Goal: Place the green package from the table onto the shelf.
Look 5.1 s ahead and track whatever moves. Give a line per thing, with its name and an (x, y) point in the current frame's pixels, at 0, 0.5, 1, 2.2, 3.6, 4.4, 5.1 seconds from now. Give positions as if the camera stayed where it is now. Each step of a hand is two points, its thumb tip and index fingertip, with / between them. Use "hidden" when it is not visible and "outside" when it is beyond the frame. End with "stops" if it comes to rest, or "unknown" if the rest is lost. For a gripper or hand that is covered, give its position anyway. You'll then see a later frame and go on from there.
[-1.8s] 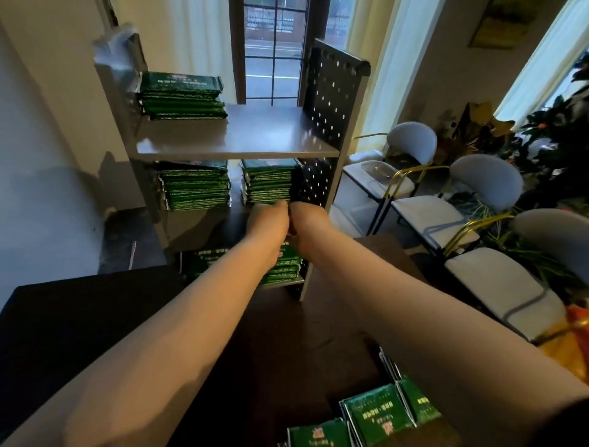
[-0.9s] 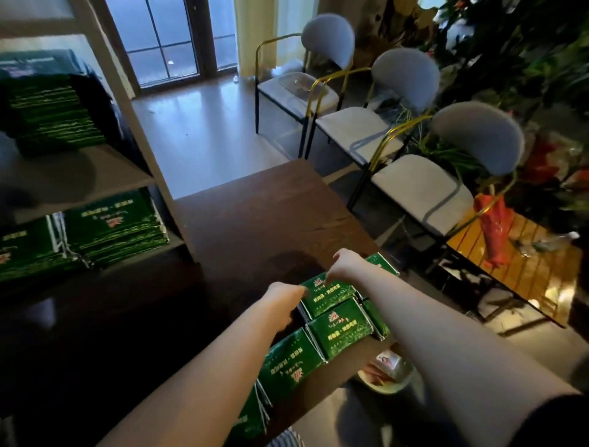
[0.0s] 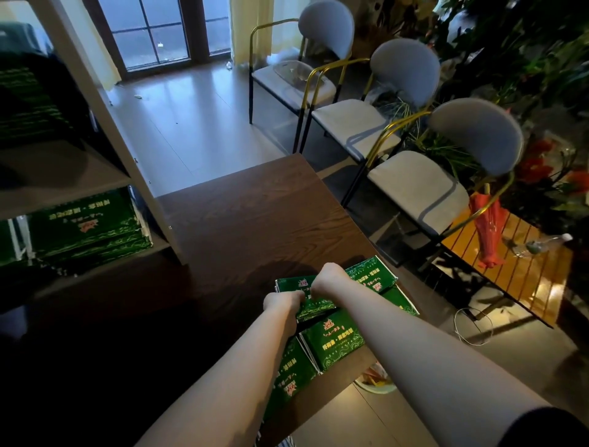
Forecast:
stack of green packets: (304, 297) (283, 295) (259, 281) outside outside stops
stack of green packets: (371, 275) (371, 275) (371, 275) hidden hidden (376, 281) (358, 275)
left hand: (308, 300)/(289, 306) (281, 296)/(270, 300) (255, 284)/(249, 277) outside outside (360, 284)/(348, 284) (356, 283)/(335, 282)
right hand: (311, 293)/(323, 283) (284, 294)/(306, 284) (259, 287)/(283, 276) outside outside/(15, 205) (367, 266)/(386, 252) (357, 270)/(377, 265)

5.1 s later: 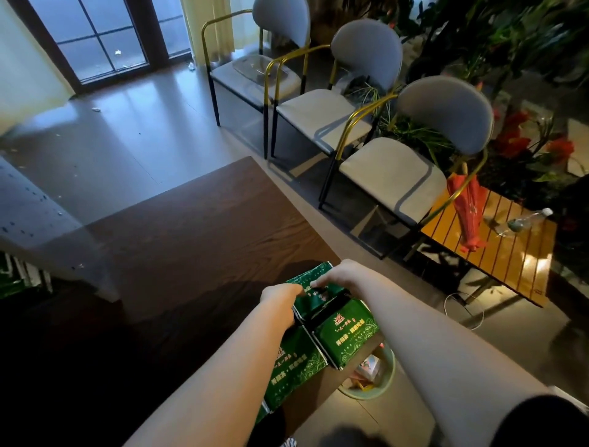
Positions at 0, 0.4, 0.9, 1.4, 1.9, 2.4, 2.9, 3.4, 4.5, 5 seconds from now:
stack of green packets: (313, 289) (298, 284) (242, 252) outside outside outside outside outside stops
left hand: (311, 298)/(291, 298) (289, 285)/(273, 285) (226, 259)/(225, 253) outside unknown
right hand: (309, 284)/(335, 273) (289, 275)/(314, 267) (239, 252)/(246, 250) outside outside outside outside outside (359, 321)/(378, 317) (350, 334)/(361, 339)

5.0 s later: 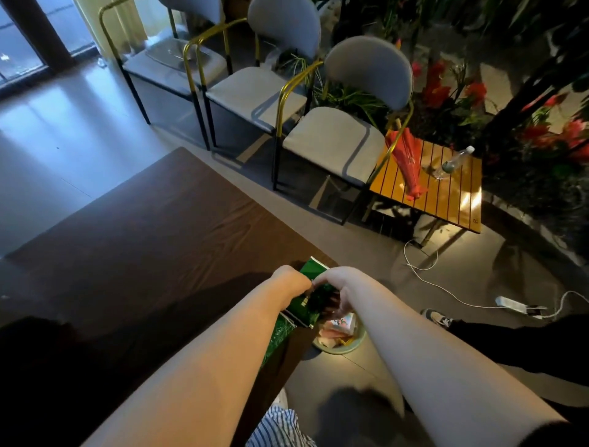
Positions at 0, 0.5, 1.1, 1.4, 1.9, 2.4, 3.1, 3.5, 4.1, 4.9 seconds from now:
stack of green packets: (310, 293) (296, 257) outside outside hidden outside outside outside stops
stack of green packets: (278, 336) (278, 336) (278, 336) (278, 336) (278, 336) (278, 336) (278, 336) (278, 336) (278, 336) (263, 334)
left hand: (308, 290)/(299, 285) (297, 255)/(285, 255) outside outside outside outside outside outside (141, 324)/(141, 317) (258, 347)/(241, 329)
right hand: (310, 294)/(322, 296) (294, 254)/(304, 257) outside/(8, 253) outside outside outside outside outside (137, 323)/(148, 314) (254, 337)/(277, 332)

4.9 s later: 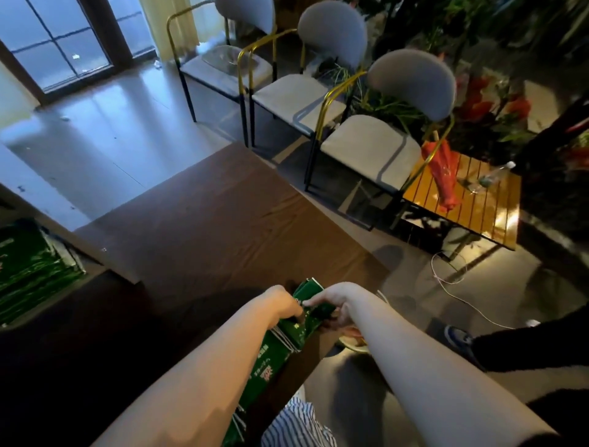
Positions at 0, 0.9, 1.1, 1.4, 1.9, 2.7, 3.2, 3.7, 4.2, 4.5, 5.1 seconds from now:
stack of green packets: (306, 312) (196, 248) (130, 256) outside outside outside outside outside stops
stack of green packets: (265, 367) (265, 367) (265, 367) (265, 367) (265, 367) (265, 367) (265, 367) (265, 367) (265, 367) (255, 366) (247, 352)
left hand: (304, 320)/(287, 305) (193, 262)/(188, 241) (122, 273)/(125, 246) outside outside outside outside outside (235, 330)/(228, 313) (244, 378)/(229, 346) (242, 365)/(226, 347)
right hand: (303, 310)/(320, 310) (198, 242)/(201, 248) (123, 248)/(134, 256) outside/(2, 275) outside outside outside outside (239, 333)/(261, 316) (254, 357)/(288, 343) (245, 360)/(257, 351)

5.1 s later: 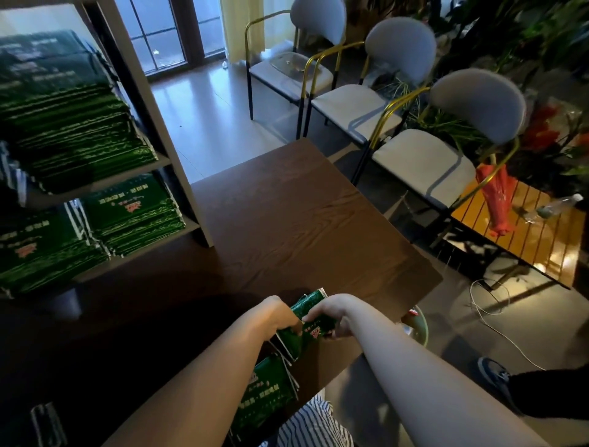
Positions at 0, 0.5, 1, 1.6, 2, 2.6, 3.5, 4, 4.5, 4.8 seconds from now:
stack of green packets: (303, 324) (264, 278) (198, 277) outside hidden hidden hidden hidden outside outside
left hand: (301, 332)/(284, 316) (260, 298)/(252, 264) (198, 292)/(187, 266) outside unknown
right hand: (305, 328)/(312, 324) (279, 296)/(268, 274) (219, 283)/(212, 276) outside unknown

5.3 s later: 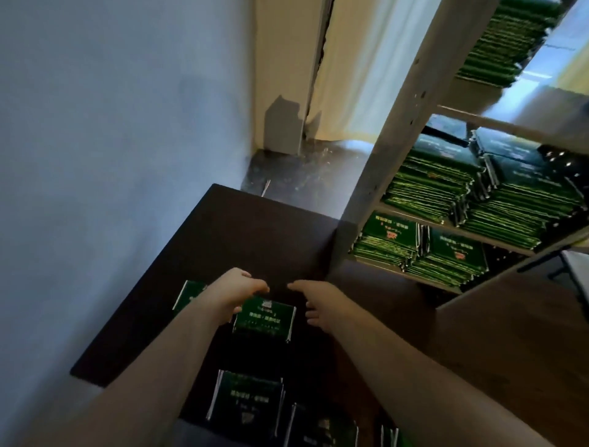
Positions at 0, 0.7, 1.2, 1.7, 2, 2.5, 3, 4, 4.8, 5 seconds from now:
stack of green packets: (265, 318) (268, 316) (279, 312) (292, 295) (306, 250) (440, 167) outside (557, 36) (580, 36) (575, 26)
left hand: (268, 292)/(252, 279) (265, 318)/(239, 313) (270, 316)/(258, 320) (287, 297)/(268, 299) (296, 252)/(290, 250) (393, 162)/(385, 164) outside (552, 65)/(563, 50) (530, 97)/(548, 93) (576, 77)/(585, 70)
right hand: (284, 288)/(299, 293) (275, 319)/(285, 321) (282, 319)/(293, 319) (302, 305)/(302, 301) (317, 251)/(317, 250) (458, 156)/(433, 164) outside (542, 63)/(524, 83) (515, 93)/(502, 96) (559, 69)/(535, 81)

